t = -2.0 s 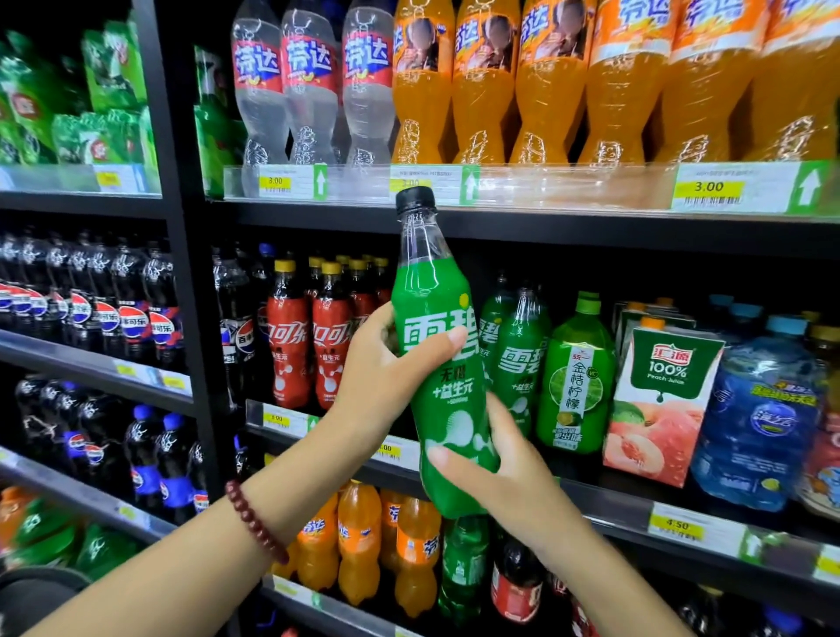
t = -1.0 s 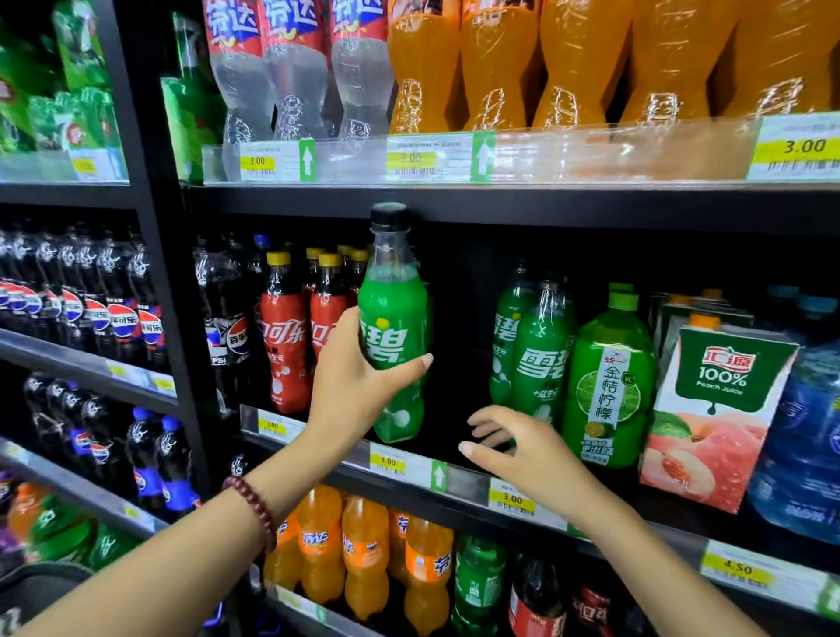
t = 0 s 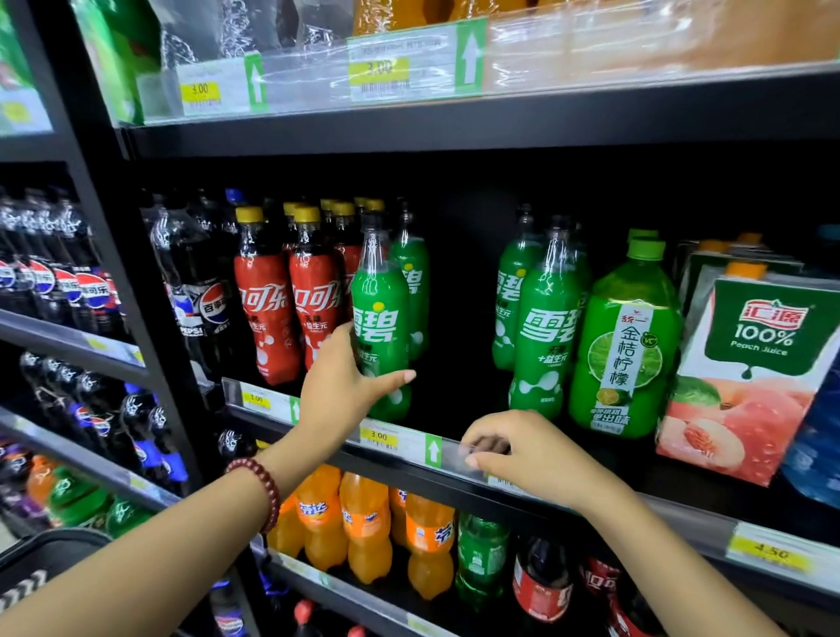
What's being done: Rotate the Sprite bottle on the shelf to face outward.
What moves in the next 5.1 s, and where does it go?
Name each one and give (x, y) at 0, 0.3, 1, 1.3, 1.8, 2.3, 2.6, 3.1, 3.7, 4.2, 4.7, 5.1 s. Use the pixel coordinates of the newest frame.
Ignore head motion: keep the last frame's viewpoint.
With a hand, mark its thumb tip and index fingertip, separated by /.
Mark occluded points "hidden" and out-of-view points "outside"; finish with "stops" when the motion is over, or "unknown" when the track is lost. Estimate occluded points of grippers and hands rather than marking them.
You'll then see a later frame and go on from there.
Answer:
green Sprite bottle: (381, 326) (378, 324) (383, 293) (391, 288) (403, 282) stops
green Sprite bottle: (516, 293) (516, 293) (516, 293) (516, 293) (516, 293) (516, 293) (514, 286) (507, 293) (446, 328) (391, 304) (406, 327) (392, 318)
left hand: (413, 372)/(370, 332) (396, 383)/(362, 366) (399, 350)/(374, 355) (404, 343)/(384, 353) (412, 338)/(386, 343) (504, 328)/(476, 297) (512, 339)/(488, 305) (510, 344)/(491, 312) (476, 389)/(451, 335) (467, 399)/(462, 318) (460, 297)/(436, 275) (462, 269)/(434, 260)
right hand: (466, 459)/(458, 461) (468, 458)/(460, 467) (462, 455)/(461, 460) (460, 454)/(458, 454) (461, 453)/(457, 453) (458, 453)/(457, 447) (460, 453)/(457, 450) (458, 454)/(456, 448) (451, 455)/(459, 452) (483, 403)/(439, 383) (367, 487)/(421, 402) (365, 457)/(448, 403)

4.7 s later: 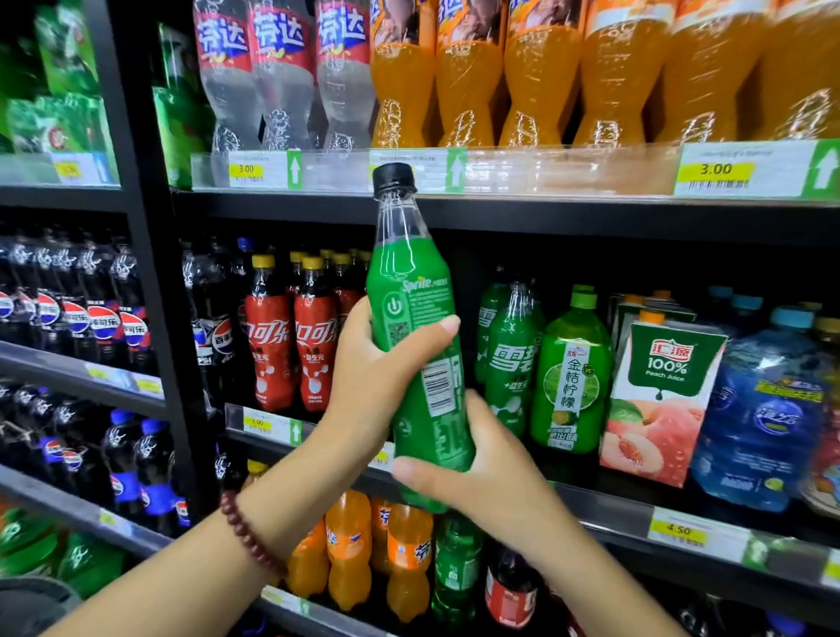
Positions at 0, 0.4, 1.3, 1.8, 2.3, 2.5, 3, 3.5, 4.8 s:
green Sprite bottle: (419, 348) (409, 346) (393, 344) (374, 343) (383, 356) (380, 357) (368, 343) (364, 337) (391, 330)
left hand: (453, 330)/(433, 315) (455, 312)/(432, 305) (440, 365)/(390, 313) (398, 365)/(363, 315) (406, 379)/(368, 335) (401, 403)/(360, 371) (384, 385)/(350, 379) (378, 386)/(354, 385) (396, 373)/(371, 371)
right hand: (388, 461)/(421, 407) (385, 441)/(441, 406) (397, 434)/(419, 392) (433, 454)/(444, 457) stops

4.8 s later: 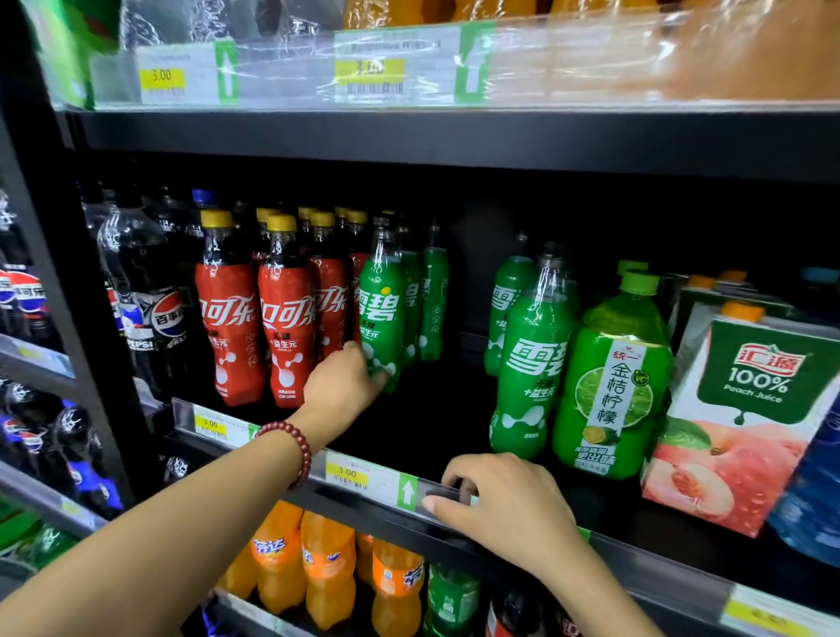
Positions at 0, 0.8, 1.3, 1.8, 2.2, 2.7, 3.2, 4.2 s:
green Sprite bottle: (534, 360) (529, 357) (396, 320) (378, 377) (375, 427) (368, 431) (385, 415) (348, 348)
left hand: (388, 365)/(358, 361) (550, 393)/(508, 352) (427, 347)/(406, 323) (437, 366)/(409, 353) (390, 359)/(406, 327) (394, 360)/(392, 317) (423, 408)/(419, 350) (378, 380)/(342, 310)
right hand: (422, 490)/(443, 481) (483, 501)/(501, 505) (477, 492)/(487, 476) (369, 526)/(428, 476) (334, 589)/(349, 490) (324, 573)/(368, 462) (347, 585)/(376, 477) (458, 470)/(466, 481)

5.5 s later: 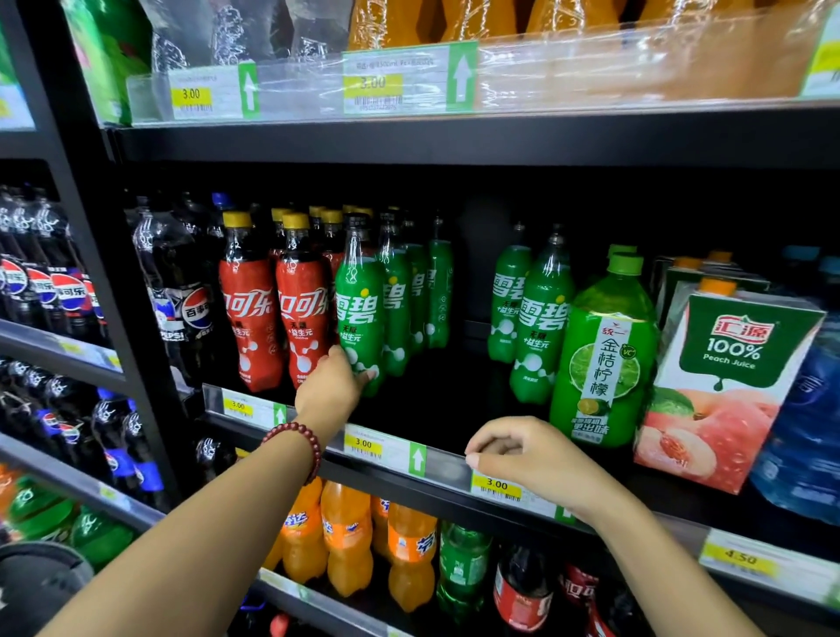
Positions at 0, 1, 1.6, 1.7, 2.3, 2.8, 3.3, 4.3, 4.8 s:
green Sprite bottle: (509, 296) (509, 296) (509, 289) (506, 290) (441, 326) (389, 305) (366, 398) (359, 322) (440, 331)
left hand: (373, 366)/(345, 364) (485, 325)/(467, 301) (517, 318)/(498, 291) (516, 324)/(494, 295) (465, 355)/(430, 314) (435, 351)/(405, 294) (442, 297)/(424, 277) (478, 349)/(411, 296) (500, 365)/(444, 316)
right hand: (464, 459)/(463, 460) (461, 473)/(453, 474) (455, 472)/(456, 476) (458, 473)/(455, 476) (456, 480)/(450, 479) (454, 409)/(444, 382) (390, 490)/(410, 415) (376, 443)/(447, 384) (400, 431)/(440, 362)

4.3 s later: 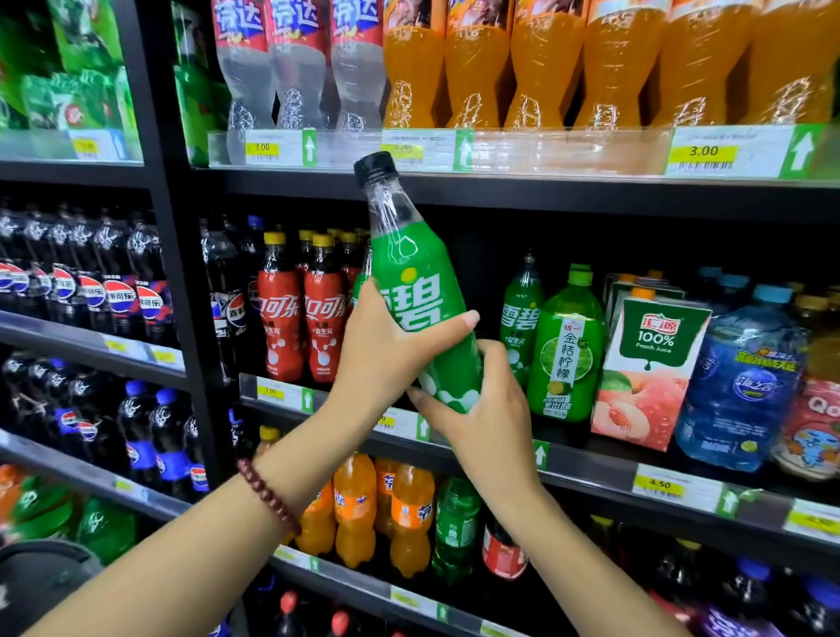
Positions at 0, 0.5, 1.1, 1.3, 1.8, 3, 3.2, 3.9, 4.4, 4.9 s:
green Sprite bottle: (420, 296) (457, 308) (440, 322) (438, 326) (433, 325) (445, 299) (452, 298) stops
green Sprite bottle: (521, 319) (521, 319) (521, 319) (521, 319) (521, 319) (521, 319) (521, 319) (516, 324) (494, 335) (427, 313)
left hand: (478, 320)/(431, 293) (490, 338)/(451, 307) (462, 346)/(424, 324) (458, 345)/(420, 328) (440, 387)/(403, 369) (447, 357)/(423, 350) (484, 346)/(459, 330) (519, 367)/(499, 335) (509, 360)/(477, 327) (451, 349)/(426, 318)
right hand: (409, 389)/(455, 351) (420, 387)/(447, 342) (477, 444)/(471, 437) (479, 438)/(472, 435) (477, 432)/(471, 432) (473, 435)/(477, 431) (475, 436)/(479, 431) (476, 437)/(480, 434) (476, 440)/(488, 438) (481, 397)/(481, 396)

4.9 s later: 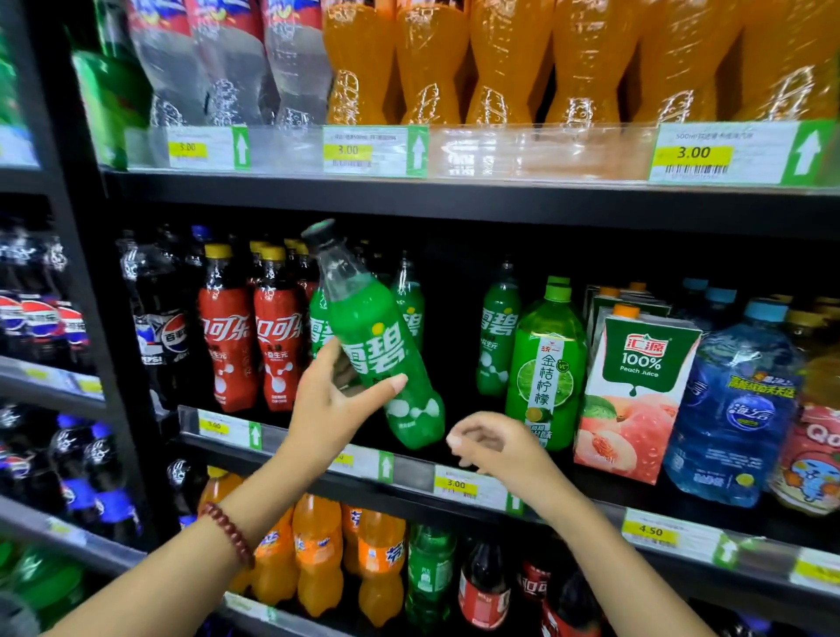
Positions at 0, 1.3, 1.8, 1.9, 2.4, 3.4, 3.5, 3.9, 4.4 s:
green Sprite bottle: (377, 341) (391, 378) (409, 350) (409, 350) (378, 341) (378, 346) (380, 342) (387, 333) (401, 326)
left hand: (409, 381)/(380, 344) (416, 318)/(403, 310) (466, 369)/(408, 323) (462, 374)/(408, 322) (411, 362)/(372, 311) (395, 395)/(358, 394) (396, 390)/(359, 389) (399, 378)/(366, 378) (411, 367)/(382, 364)
right hand: (446, 433)/(447, 431) (377, 473)/(401, 418) (384, 432)/(440, 391) (377, 433)/(436, 394) (430, 471)/(443, 464) (433, 479)/(442, 471) stops

